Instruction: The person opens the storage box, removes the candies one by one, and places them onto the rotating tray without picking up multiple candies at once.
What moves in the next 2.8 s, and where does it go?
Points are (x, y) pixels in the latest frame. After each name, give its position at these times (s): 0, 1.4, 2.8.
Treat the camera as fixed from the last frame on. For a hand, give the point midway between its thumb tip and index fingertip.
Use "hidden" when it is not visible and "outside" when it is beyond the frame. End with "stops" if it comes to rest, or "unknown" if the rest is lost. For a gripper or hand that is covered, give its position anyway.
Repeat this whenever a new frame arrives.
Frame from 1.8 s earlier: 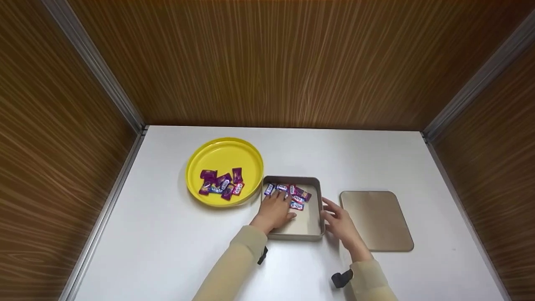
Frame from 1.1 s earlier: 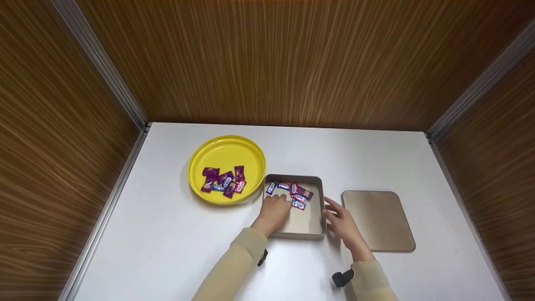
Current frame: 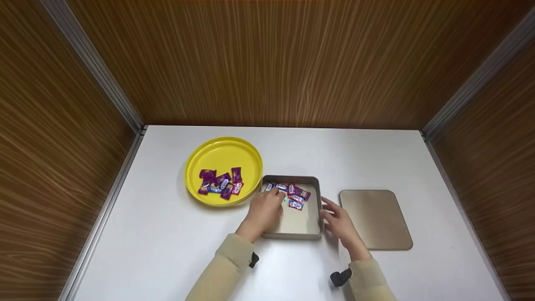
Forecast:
blue and purple wrapped candy: (283, 199) (211, 175) hidden
left hand: (285, 198) (215, 174) (222, 174)

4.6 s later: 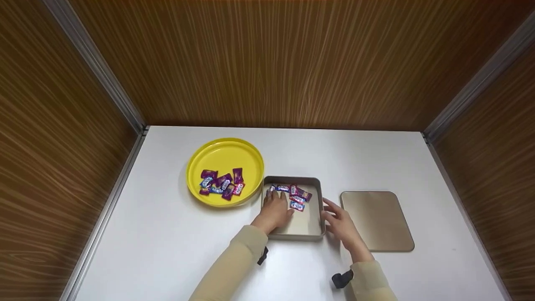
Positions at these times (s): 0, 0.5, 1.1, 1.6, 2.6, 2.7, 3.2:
purple candy with white label: (272, 190) hidden hidden hidden (247, 183) (239, 180) hidden
left hand: (292, 198) (289, 209) (289, 211) (287, 212) (253, 182) (245, 179) (228, 177)

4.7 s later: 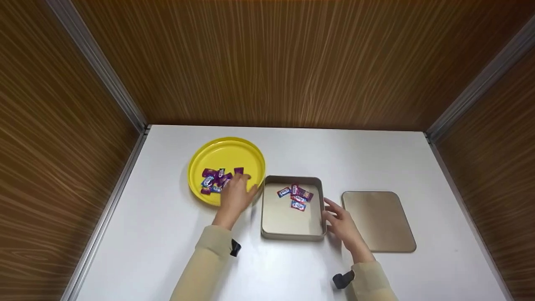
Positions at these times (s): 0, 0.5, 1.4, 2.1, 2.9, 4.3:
purple candy with white label: (283, 192) (283, 192) (284, 198) hidden hidden (241, 180)
left hand: (258, 180) (293, 202) (293, 208) (285, 208) (285, 208) (247, 178)

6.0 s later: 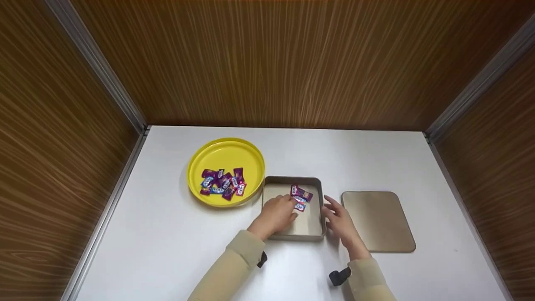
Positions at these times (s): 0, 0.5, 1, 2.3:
pink and blue wrapped candy: (298, 207) (299, 206) hidden (265, 185)
left hand: (300, 208) (305, 209) (297, 214) (269, 186)

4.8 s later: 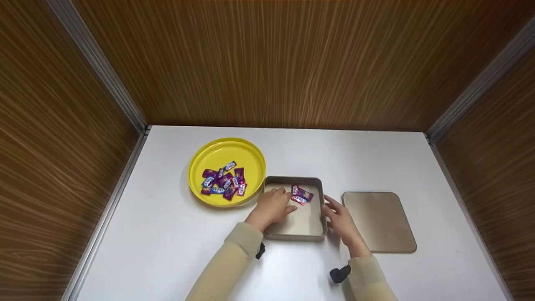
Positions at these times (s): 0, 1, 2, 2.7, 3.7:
pink and purple wrapped candy: (294, 191) (294, 190) hidden (287, 205) (230, 179)
left hand: (297, 200) (305, 204) (290, 209) (289, 205) (236, 178)

